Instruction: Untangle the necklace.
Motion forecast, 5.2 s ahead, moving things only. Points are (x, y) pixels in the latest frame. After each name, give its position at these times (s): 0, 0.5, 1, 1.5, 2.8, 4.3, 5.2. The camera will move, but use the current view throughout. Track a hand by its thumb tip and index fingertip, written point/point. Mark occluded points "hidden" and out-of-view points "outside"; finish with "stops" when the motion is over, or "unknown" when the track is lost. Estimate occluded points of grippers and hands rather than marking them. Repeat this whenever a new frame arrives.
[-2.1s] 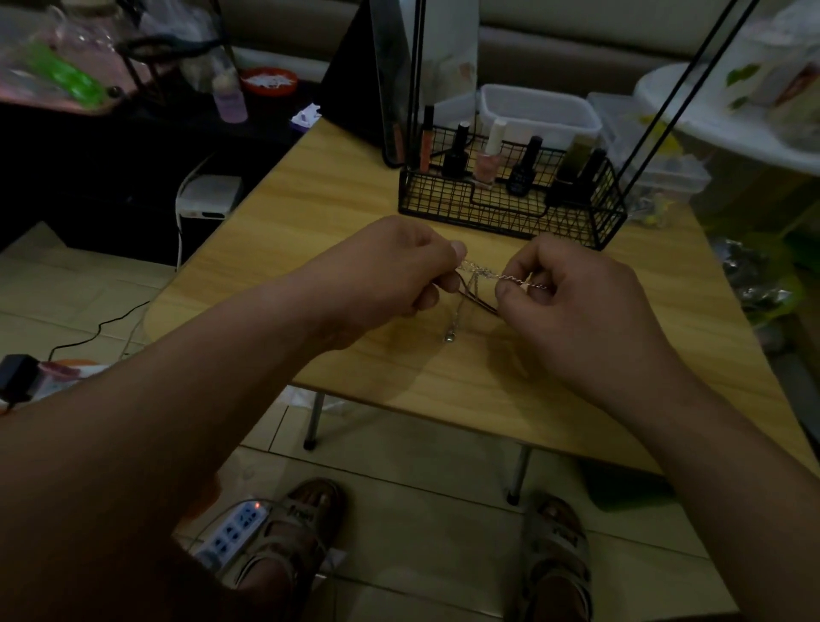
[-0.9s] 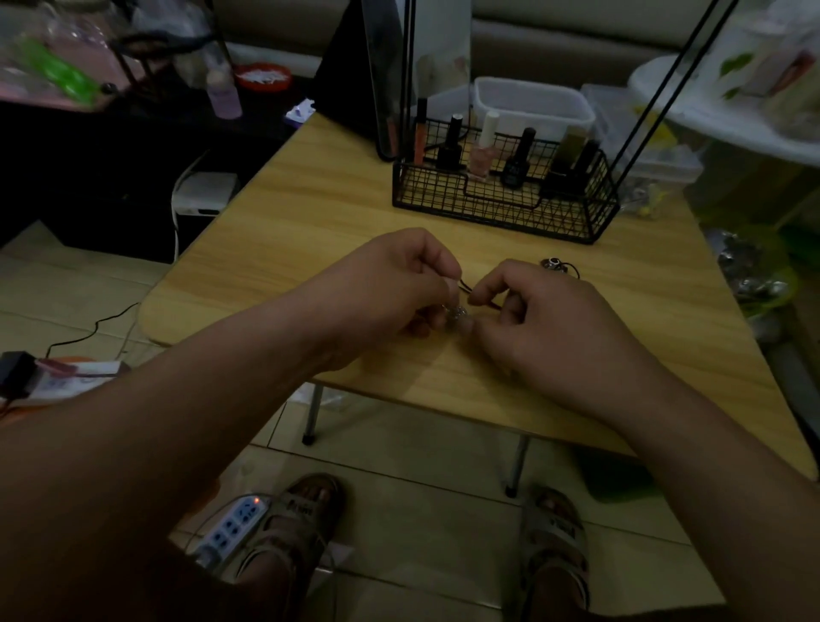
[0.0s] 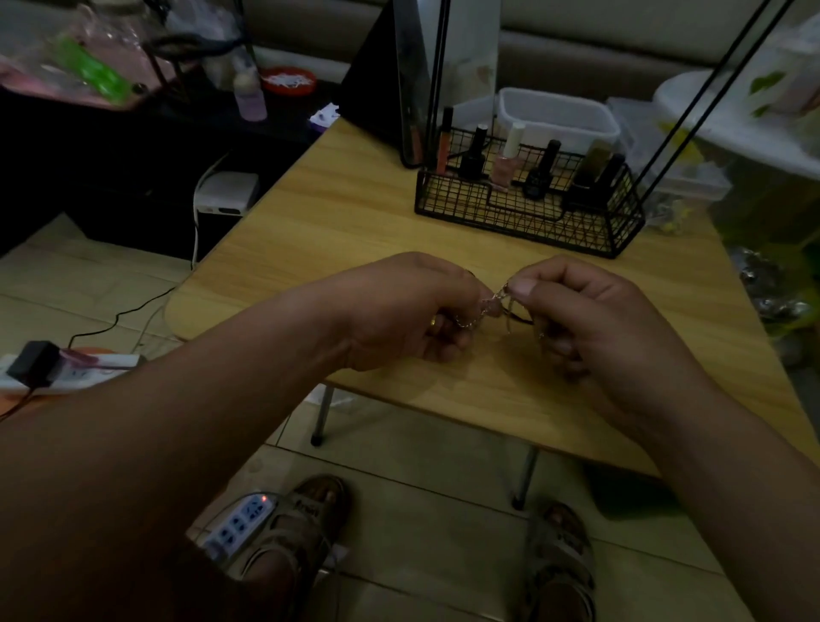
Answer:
silver chain necklace with brown pendant: (495, 305) (518, 295) (533, 267) (491, 258) (575, 247) (510, 231) (498, 240)
tangled black cord necklaces with pendants: (518, 317) (521, 319) (532, 316) (579, 271) (576, 311) (569, 306) (569, 306)
left hand: (474, 316)/(495, 319) (486, 320)/(508, 336) (479, 279)/(491, 294) (473, 212)/(483, 231) (537, 295)/(539, 292) (417, 161)/(449, 153) (348, 161)/(372, 150)
right hand: (514, 287)/(512, 295) (555, 257)/(556, 259) (572, 247)/(580, 252) (515, 298)/(506, 307) (613, 178)/(592, 162) (622, 270)/(588, 270) (676, 317)/(653, 298)

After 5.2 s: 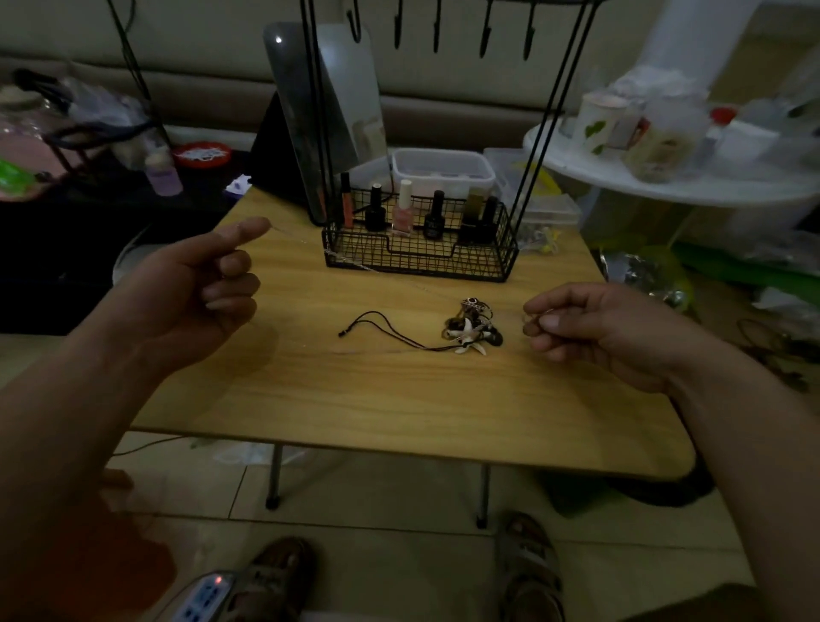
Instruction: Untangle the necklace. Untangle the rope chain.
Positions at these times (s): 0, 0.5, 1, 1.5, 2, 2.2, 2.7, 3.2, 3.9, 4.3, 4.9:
silver chain necklace with brown pendant: (391, 285) (403, 302) (396, 271) (379, 283) (390, 302) (403, 298) (409, 296) (403, 300) (422, 305) stops
tangled black cord necklaces with pendants: (469, 330) (469, 330) (469, 330) (469, 330) (469, 330) (469, 330) (469, 330) (469, 330) (474, 375) stops
left hand: (245, 236)/(266, 224) (194, 231)/(192, 252) (271, 240)/(283, 243) (258, 245)/(267, 254) (251, 251)/(263, 261) (264, 242)/(273, 250) (281, 272)/(273, 273) (279, 277)/(263, 271) (374, 342)/(389, 328) (391, 322)/(393, 323) (405, 321)/(399, 323)
right hand: (546, 326)/(528, 313) (564, 314)/(550, 313) (541, 281)/(535, 283) (484, 286)/(474, 279) (515, 296)/(512, 291) (537, 283)/(535, 282) (536, 298)/(539, 298) (537, 300)/(539, 301) (476, 346)/(472, 330) (492, 321)/(474, 315) (491, 362)/(459, 344)

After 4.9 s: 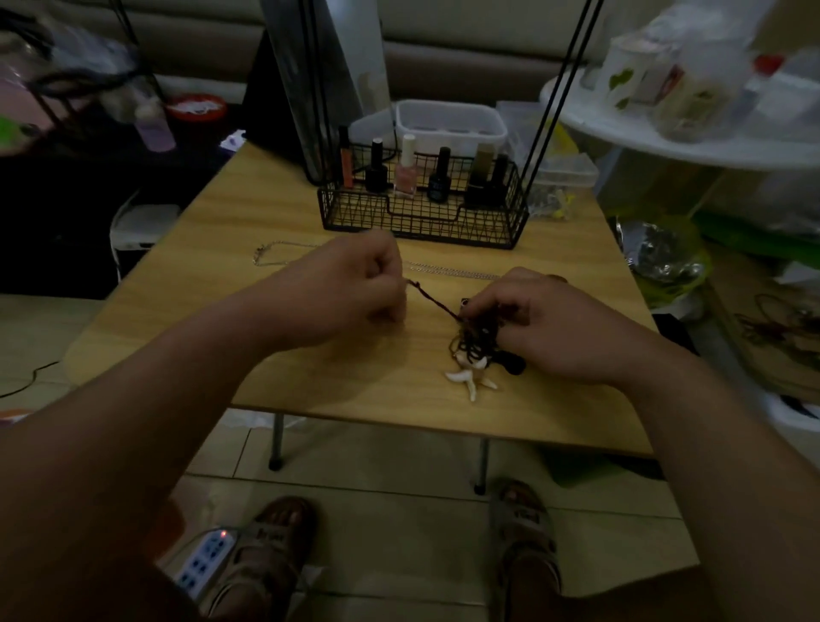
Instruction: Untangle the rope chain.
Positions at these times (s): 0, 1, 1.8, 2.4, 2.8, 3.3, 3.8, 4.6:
tangled black cord necklaces with pendants: (478, 344) (468, 348) (462, 301) (430, 305) (422, 301) (403, 310) (406, 321) (407, 333)
left hand: (401, 287)/(395, 290) (420, 309)/(416, 313) (455, 288)/(457, 266) (425, 261)/(425, 263) (417, 252)/(413, 256) (392, 258)/(391, 258) (398, 252)/(417, 271) (388, 307)/(434, 263)
right hand: (492, 334)/(459, 314) (445, 313)/(448, 317) (489, 240)/(472, 214) (450, 294)/(438, 284) (451, 267)/(447, 270) (519, 224)/(516, 241) (467, 259)/(451, 274) (434, 271)/(442, 301)

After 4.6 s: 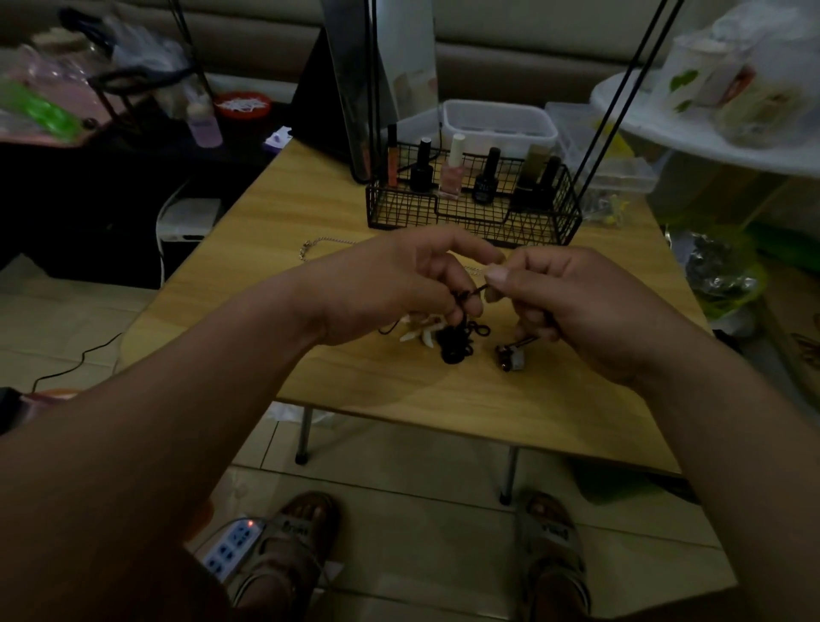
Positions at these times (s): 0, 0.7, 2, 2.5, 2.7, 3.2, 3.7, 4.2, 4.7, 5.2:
left hand: (438, 309)/(488, 266) (442, 291)/(466, 318) (486, 247)/(491, 254) (486, 245)/(496, 242) (487, 235)/(487, 235) (479, 239)/(483, 250) (480, 250)/(486, 248) (471, 266)/(476, 271) (467, 270)/(468, 276) (461, 251)/(464, 259)
right hand: (490, 274)/(496, 305) (559, 196)/(551, 227) (533, 241)/(517, 258) (522, 256)/(507, 263) (522, 244)/(511, 249) (512, 245)/(500, 260) (511, 248)/(501, 265) (494, 260)/(492, 262) (484, 274)/(478, 269) (492, 251)/(489, 248)

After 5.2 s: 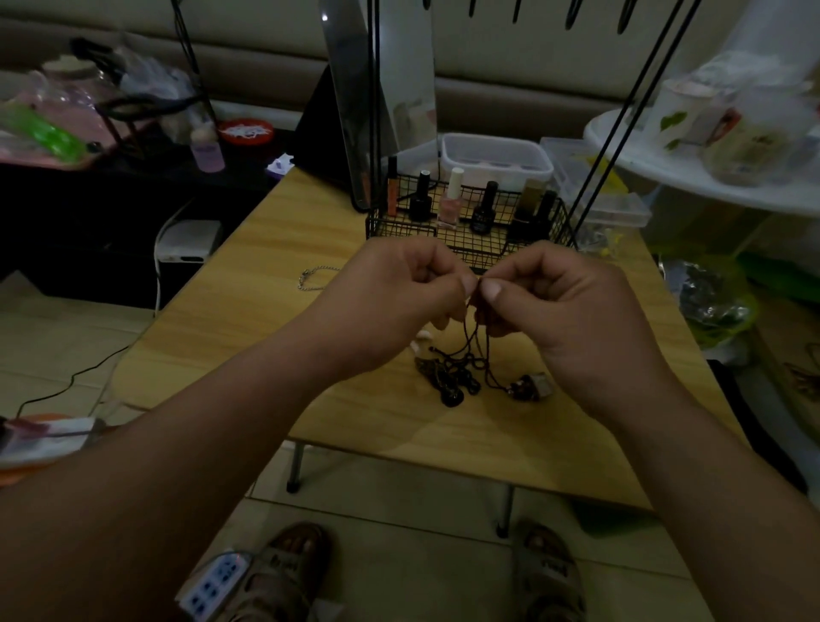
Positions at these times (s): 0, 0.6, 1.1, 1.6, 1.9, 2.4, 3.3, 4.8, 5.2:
left hand: (461, 286)/(464, 295) (464, 302)/(466, 307) (456, 295)/(461, 302) (460, 309)/(460, 313) (457, 323)/(460, 325) (452, 297)/(456, 305) (464, 306)/(462, 313) (449, 313)/(441, 319) (445, 323)/(436, 330)
right hand: (491, 288)/(488, 284) (485, 313)/(481, 304) (488, 308)/(485, 300) (485, 309)/(482, 310) (474, 326)/(474, 327) (485, 299)/(477, 300) (481, 301)/(479, 306) (480, 309)/(479, 310) (465, 327)/(468, 328)

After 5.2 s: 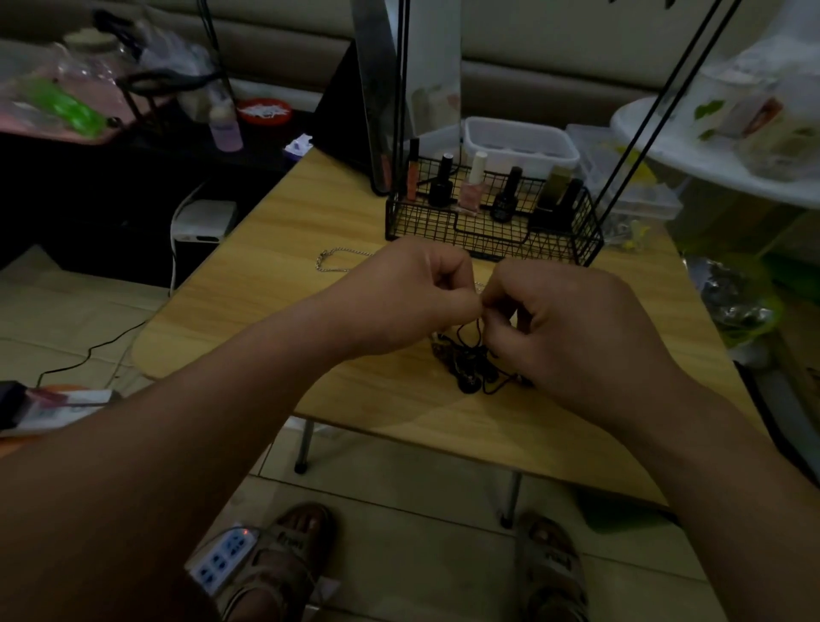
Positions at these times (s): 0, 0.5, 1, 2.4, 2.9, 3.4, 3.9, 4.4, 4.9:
left hand: (466, 308)/(457, 315) (473, 296)/(474, 302) (475, 306)/(469, 311) (465, 295)/(469, 298) (483, 295)/(485, 302) (455, 263)/(460, 271) (490, 284)/(512, 279) (486, 278)/(492, 295) (473, 311)/(514, 308)
right hand: (488, 312)/(491, 314) (503, 299)/(507, 302) (497, 309)/(495, 309) (491, 321)/(497, 321) (527, 273)/(524, 277) (566, 250)/(539, 280) (748, 167)/(705, 182) (795, 206)/(743, 208) (699, 201)/(638, 206)

